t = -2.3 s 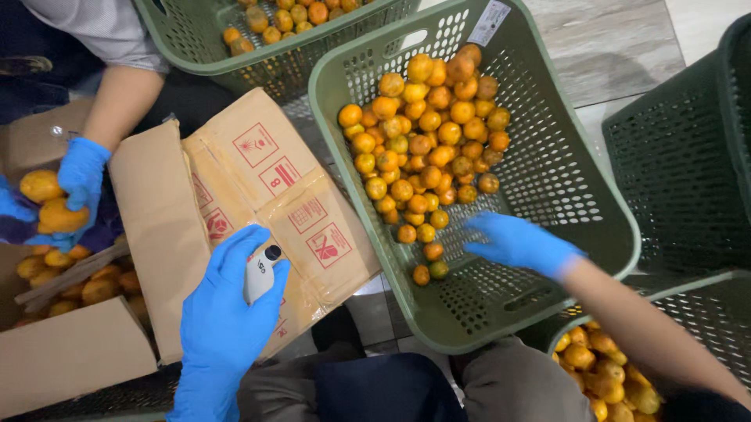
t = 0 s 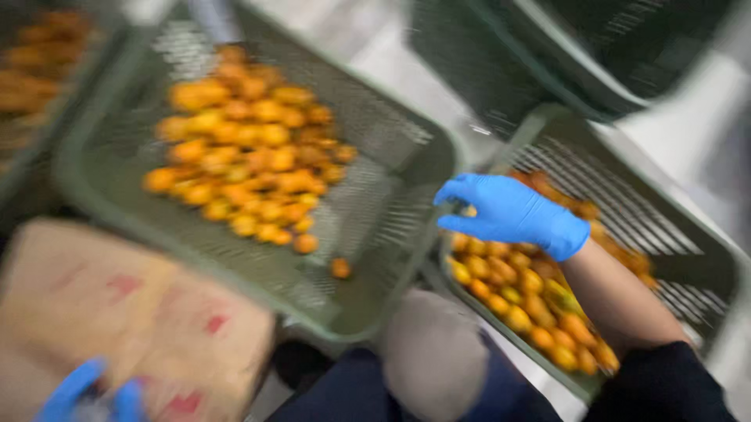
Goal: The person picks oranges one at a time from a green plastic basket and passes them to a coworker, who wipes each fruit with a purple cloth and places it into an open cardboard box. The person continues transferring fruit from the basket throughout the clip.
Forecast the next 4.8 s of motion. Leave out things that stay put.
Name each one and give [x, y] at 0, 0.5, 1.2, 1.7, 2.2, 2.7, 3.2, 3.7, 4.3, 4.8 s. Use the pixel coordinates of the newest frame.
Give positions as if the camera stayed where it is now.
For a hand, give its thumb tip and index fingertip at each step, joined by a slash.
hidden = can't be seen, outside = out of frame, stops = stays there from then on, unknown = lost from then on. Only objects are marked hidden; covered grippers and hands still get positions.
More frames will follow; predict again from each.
small white camera: hidden [114, 380] [127, 384] [141, 388] [138, 383] [116, 369] [104, 396] [119, 387] [125, 401] [111, 394]
small orange: [305, 243] [303, 234] [300, 223] hidden hidden hidden hidden hidden hidden hidden
small orange: hidden hidden [274, 260] [274, 260] [313, 240] [361, 215] hidden hidden hidden hidden
right hand: [443, 225]/[440, 205] [312, 255]/[289, 250] [316, 217]/[305, 207] [382, 234]/[376, 222] [322, 259]/[296, 249] [390, 239]/[346, 212] [329, 256]/[296, 246] [347, 266]/[340, 260] [436, 248]/[431, 229] [327, 237]/[308, 220]

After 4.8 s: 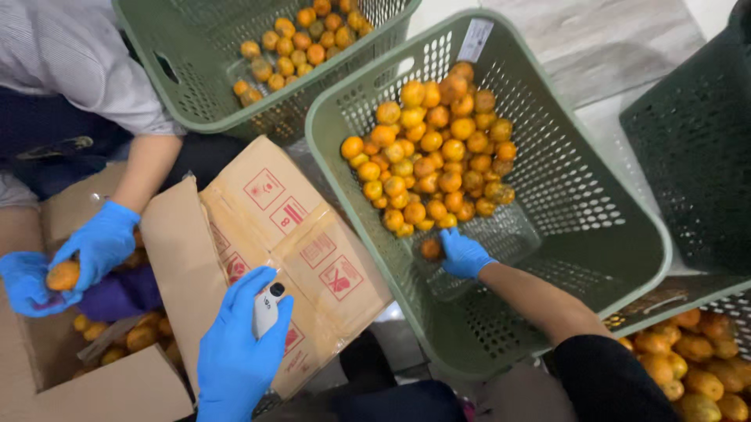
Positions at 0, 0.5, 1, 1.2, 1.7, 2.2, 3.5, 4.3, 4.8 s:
small white camera: [266, 309] [267, 319] [266, 313] [265, 311] [274, 333] [267, 318] [269, 319] [261, 320] [257, 324]
small deep-orange fruit: [431, 249] [505, 258] hidden hidden hidden hidden hidden hidden hidden
left hand: [287, 306]/[265, 275] [288, 312]/[268, 279] [288, 308]/[266, 275] [285, 306]/[265, 275] [296, 328]/[276, 291] [287, 312]/[266, 280] [290, 315]/[272, 281] [286, 315]/[265, 282] [277, 319]/[258, 290]
right hand: [443, 265]/[434, 240] [507, 284]/[496, 249] [443, 233]/[447, 197] [430, 225]/[435, 201] [587, 328]/[575, 295] [425, 221]/[426, 203] [462, 290]/[448, 257] [516, 244]/[515, 230] [477, 202]/[493, 177]

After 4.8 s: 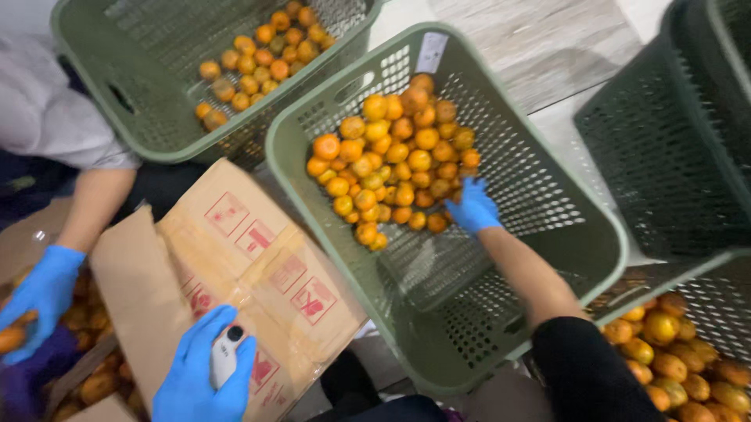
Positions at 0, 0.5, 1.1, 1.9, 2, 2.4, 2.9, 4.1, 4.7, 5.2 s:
small white camera: [225, 355] [232, 337] [227, 354] [220, 361] [224, 354] [228, 345] [232, 356] [247, 352] [236, 345] [237, 338]
brownish orange: hidden hidden hidden [454, 213] [454, 213] [501, 245] [581, 300] hidden hidden hidden
small deep-orange fruit: hidden hidden hidden hidden hidden hidden hidden [444, 236] [428, 236] [428, 291]
left hand: [247, 348]/[225, 319] [248, 333]/[228, 309] [250, 345]/[229, 316] [240, 347]/[221, 321] [245, 347]/[225, 321] [251, 336]/[230, 309] [258, 344]/[234, 312] [268, 344]/[245, 314] [257, 334]/[235, 305] [258, 331]/[237, 300]
right hand: [446, 208]/[459, 183] [576, 335]/[561, 301] [428, 246]/[428, 216] [541, 309]/[534, 270] [478, 255]/[476, 232] [433, 220]/[431, 187] [574, 320]/[550, 285] [547, 315]/[538, 277] [424, 250]/[410, 209] [417, 256]/[408, 240]

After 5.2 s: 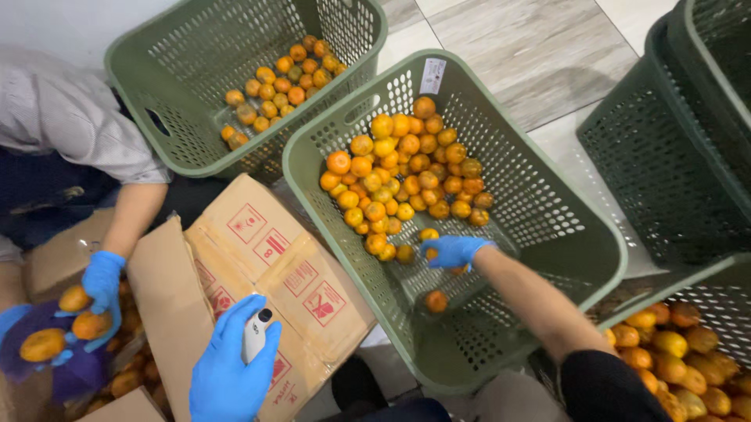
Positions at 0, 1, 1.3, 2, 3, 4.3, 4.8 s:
small white camera: [255, 335] [251, 344] [251, 340] [252, 339] [259, 349] [268, 359] [256, 343]
small yellowish orange: [405, 253] [405, 253] [405, 253] [405, 253] [567, 287] hidden hidden
left hand: [274, 329]/[255, 300] [271, 336]/[252, 309] [270, 335]/[252, 308] [272, 333]/[252, 305] [280, 343]/[262, 311] [289, 353]/[269, 317] [277, 336]/[257, 308]
right hand: [425, 267]/[417, 252] [436, 245]/[425, 223] [437, 261]/[423, 242] [444, 308]/[425, 296] [560, 314]/[553, 275] [695, 379]/[686, 346] [391, 269]/[364, 247]

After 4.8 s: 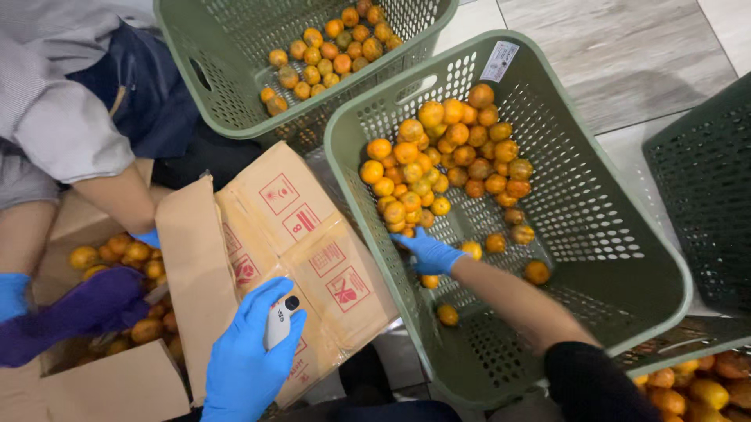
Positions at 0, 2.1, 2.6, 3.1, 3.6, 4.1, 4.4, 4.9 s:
small white camera: [279, 322] [303, 306] [279, 318] [269, 325] [270, 324] [266, 321] [278, 327] [301, 297]
left hand: [301, 318]/[284, 286] [317, 311]/[296, 279] [300, 315]/[282, 281] [292, 318]/[278, 288] [290, 321]/[277, 289] [285, 320]/[271, 291] [299, 327]/[285, 292] [314, 303]/[295, 275]
right hand: [416, 260]/[392, 233] [616, 323]/[621, 302] [460, 272]/[454, 248] [434, 258]/[433, 237] [547, 297]/[552, 276] [502, 261]/[481, 240] [641, 379]/[646, 355] [491, 242]/[501, 242]

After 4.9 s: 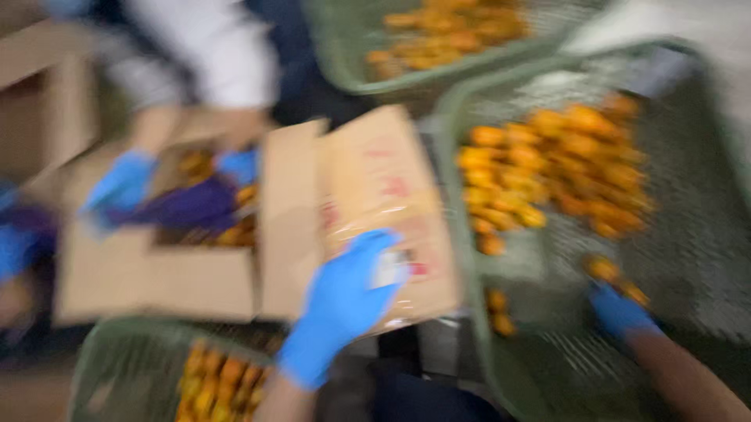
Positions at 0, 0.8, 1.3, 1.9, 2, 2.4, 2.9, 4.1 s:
small white camera: [391, 266] [409, 242] [368, 274] [365, 262] [368, 261] [367, 270] [364, 262] [361, 263]
small orange: [632, 294] [649, 314] [665, 333] hidden hidden hidden hidden hidden
small yellowish orange: [503, 324] [503, 324] [503, 324] [568, 345] [582, 350] [658, 375] hidden hidden
small yellowish orange: [496, 301] [496, 301] [496, 301] [563, 318] [578, 322] [659, 342] hidden hidden
left hand: [401, 276]/[390, 242] [417, 254]/[409, 230] [387, 277]/[383, 241] [382, 262]/[376, 229] [383, 263]/[377, 230] [384, 273]/[378, 238] [381, 264]/[375, 233] [378, 264]/[374, 232]
right hand: [581, 271]/[590, 273] [549, 247]/[540, 220] [654, 360]/[636, 302] [486, 322]/[478, 280] [487, 320]/[478, 283] [642, 382]/[629, 323] [532, 237]/[517, 209] [585, 228]/[595, 208]

